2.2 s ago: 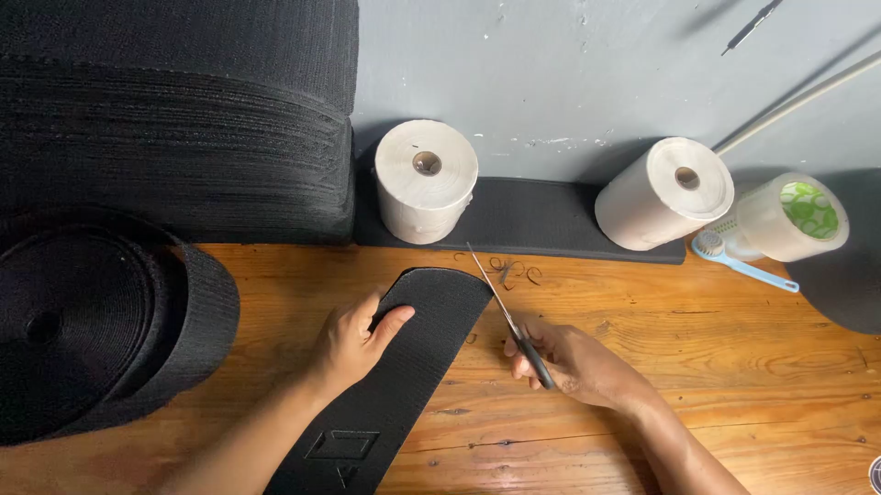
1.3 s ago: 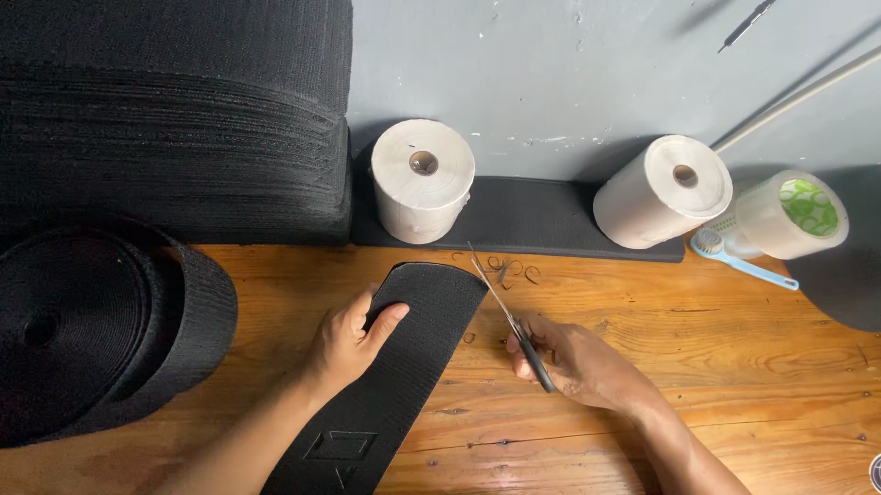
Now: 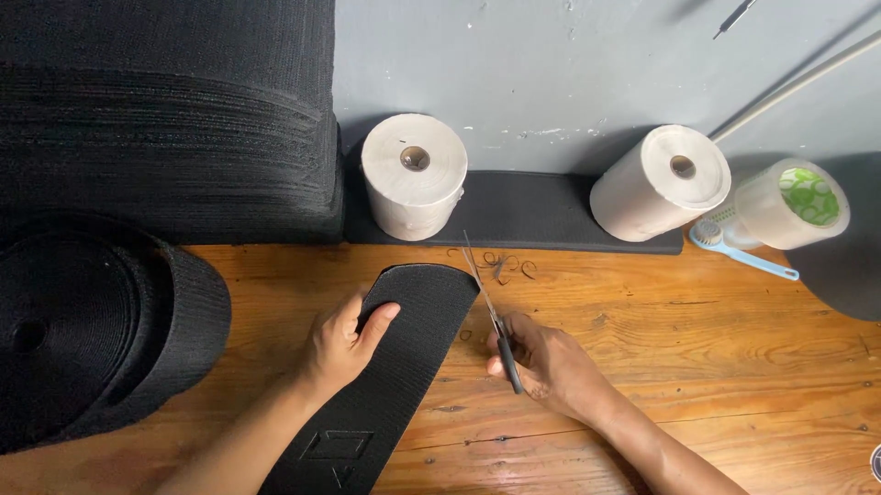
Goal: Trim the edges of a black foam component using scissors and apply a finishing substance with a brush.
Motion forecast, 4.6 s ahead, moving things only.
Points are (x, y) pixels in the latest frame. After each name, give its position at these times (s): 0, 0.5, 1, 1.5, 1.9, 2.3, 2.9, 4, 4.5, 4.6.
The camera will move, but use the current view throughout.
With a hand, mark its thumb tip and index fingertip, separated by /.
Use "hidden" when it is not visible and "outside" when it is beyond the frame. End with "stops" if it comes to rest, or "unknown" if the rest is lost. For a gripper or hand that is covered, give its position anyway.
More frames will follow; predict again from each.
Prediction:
left hand: (391, 312)/(382, 299) (391, 312)/(380, 307) (393, 313)/(383, 305) (391, 313)/(384, 302) (390, 312)/(384, 301) (392, 315)/(385, 304) (392, 316)/(385, 308) (384, 313)/(379, 302) (388, 316)/(378, 311) (389, 316)/(372, 318)

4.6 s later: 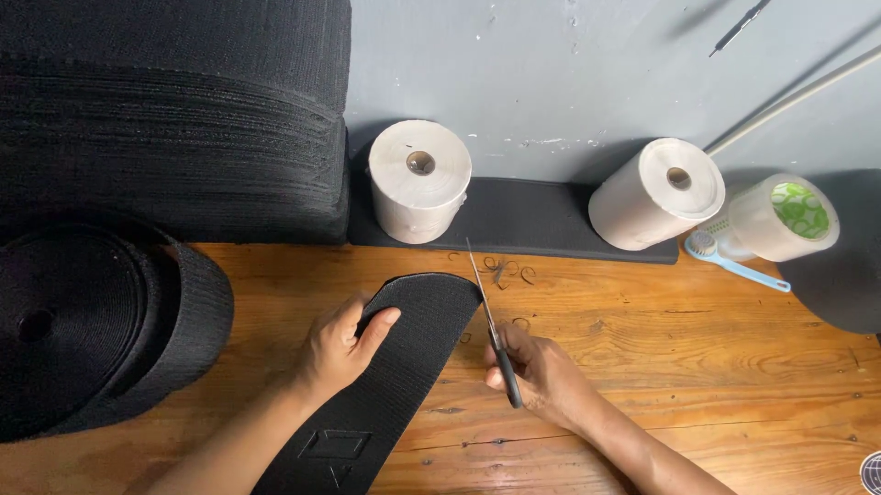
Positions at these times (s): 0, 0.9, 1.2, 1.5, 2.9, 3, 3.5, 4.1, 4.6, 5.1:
left hand: (391, 317)/(375, 318) (391, 315)/(381, 312) (391, 313)/(386, 302) (390, 314)/(384, 303) (393, 313)/(384, 315) (394, 313)/(386, 312) (394, 313)/(388, 299) (392, 312)/(384, 310) stops

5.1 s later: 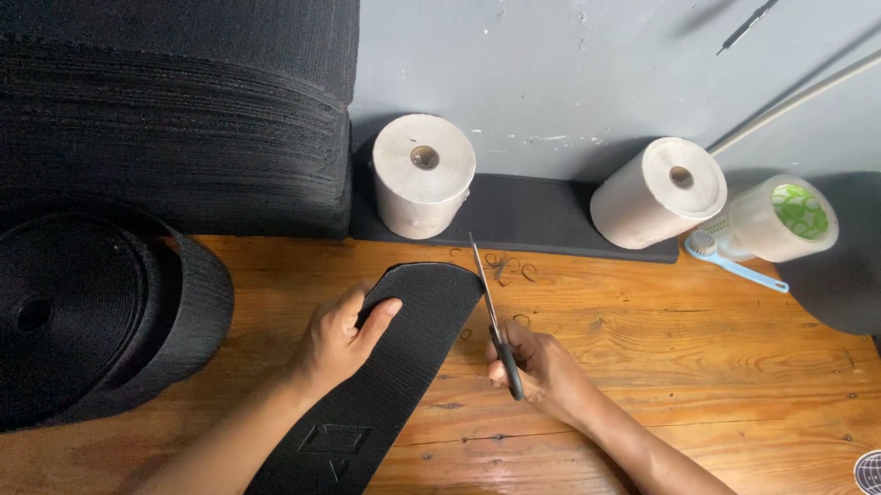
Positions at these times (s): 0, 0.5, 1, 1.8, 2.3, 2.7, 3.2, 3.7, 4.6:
black foam strip with embossed logo: (354, 404) (353, 404) (353, 403) (353, 404) (354, 405) (355, 408) (352, 414) (357, 425) (360, 422)
black-handled scissors: (496, 323) (494, 324) (495, 322) (497, 321) (522, 299) (551, 271) (581, 277) (569, 297) (641, 310)
left hand: (393, 307)/(384, 301) (394, 307)/(384, 308) (393, 308)/(384, 303) (393, 307)/(386, 301) (396, 306)/(392, 311) (401, 305)/(394, 308) (405, 300)/(390, 308) (423, 304)/(398, 320) (410, 315)/(413, 294)
right hand: (484, 367)/(502, 364) (484, 366)/(501, 365) (485, 362)/(503, 363) (484, 361)/(508, 356) (498, 339)/(511, 340) (557, 296)/(565, 275) (595, 291)/(599, 267) (582, 301)/(582, 274) (650, 312)/(655, 283)

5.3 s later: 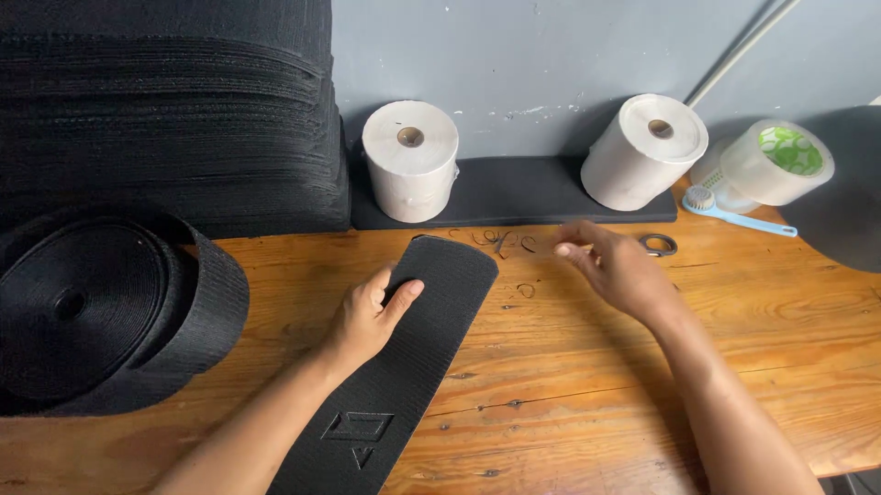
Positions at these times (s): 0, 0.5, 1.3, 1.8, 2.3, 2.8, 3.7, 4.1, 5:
black foam strip with embossed logo: (374, 391) (374, 395) (478, 323) (490, 290) (491, 278) (493, 277) (488, 274) (491, 275) (496, 336)
left hand: (423, 277)/(413, 278) (428, 287)/(398, 307) (421, 343)/(413, 301) (350, 303)/(343, 279) (331, 278)/(309, 268) (325, 278)/(312, 266) (304, 243)/(298, 233) (315, 249)/(311, 243) (359, 363)/(367, 324)
right hand: (559, 249)/(556, 237) (433, 267)/(439, 267) (631, 240)/(632, 256) (664, 244)/(668, 267) (677, 282)/(672, 290) (673, 277)/(664, 280) (673, 291)/(696, 305) (667, 284)/(700, 301) (659, 286)/(676, 302)

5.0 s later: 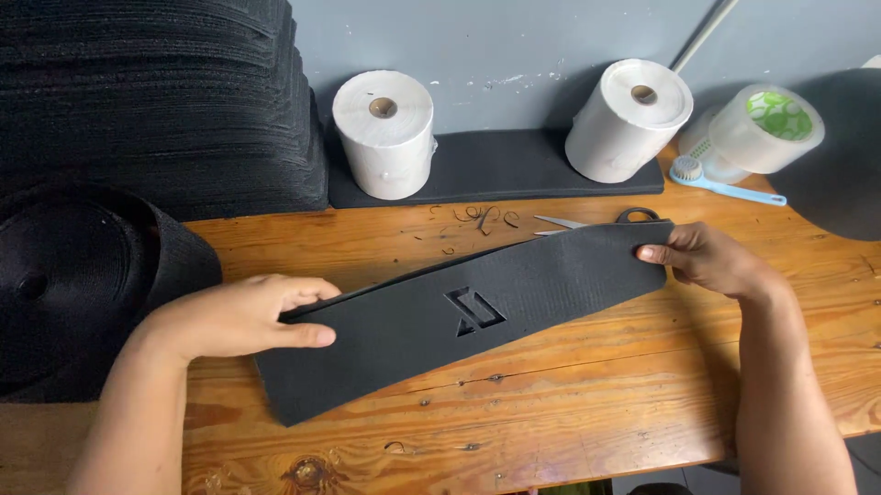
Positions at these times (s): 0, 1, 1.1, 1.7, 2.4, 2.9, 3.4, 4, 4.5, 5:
black foam strip with embossed logo: (474, 309) (486, 215) (491, 199) (432, 207) (469, 254) (465, 258) (460, 244) stops
left hand: (329, 339)/(340, 301) (501, 125)/(493, 145) (502, 97)/(462, 135) (337, 193)/(336, 192) (290, 261)/(281, 241) (290, 271)/(280, 279) (264, 259)/(264, 272) (260, 255)/(253, 276) stops
right hand: (641, 255)/(658, 272) (580, 246)/(539, 231) (534, 297)/(492, 277) (561, 269)/(597, 265) (592, 274)/(603, 260) (614, 268)/(621, 237) (650, 238)/(651, 232) (651, 240)/(659, 236) (651, 238)/(655, 234) (658, 237)/(660, 234)

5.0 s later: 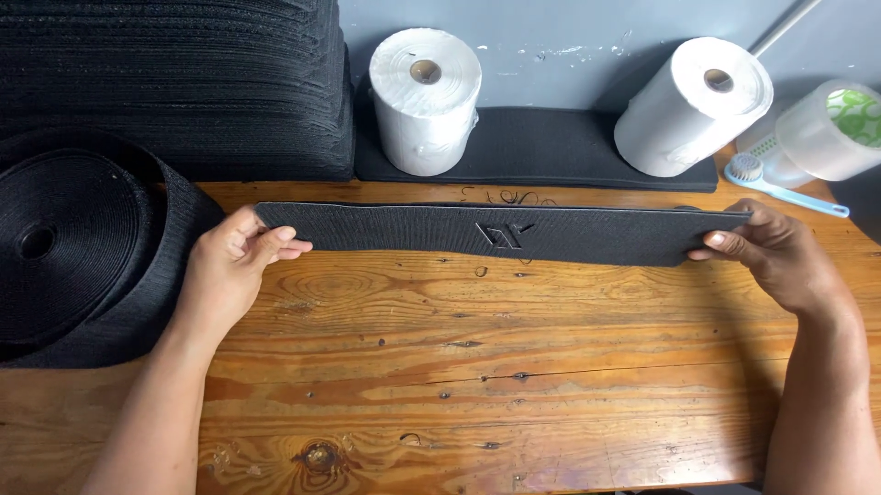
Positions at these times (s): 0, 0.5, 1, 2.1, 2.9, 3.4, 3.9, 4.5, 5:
black foam strip with embossed logo: (504, 234) (507, 233) (507, 235) (490, 252) (492, 273) (468, 305) (423, 329) (416, 361) (358, 382)
left hand: (287, 228)/(276, 246) (292, 232)/(284, 248) (290, 231)/(275, 250) (286, 247)/(266, 271) (294, 284)/(262, 312) (230, 322)/(200, 347) (473, 287)/(477, 235) (442, 262)/(443, 252) (483, 268)/(450, 298)
right hand: (711, 241)/(714, 238) (713, 239)/(719, 240) (714, 238)/(719, 236) (694, 252)/(689, 258) (687, 254)/(681, 258) (663, 266)/(701, 274) (598, 273)/(604, 277) (587, 278)/(611, 285) (499, 286)/(522, 295)

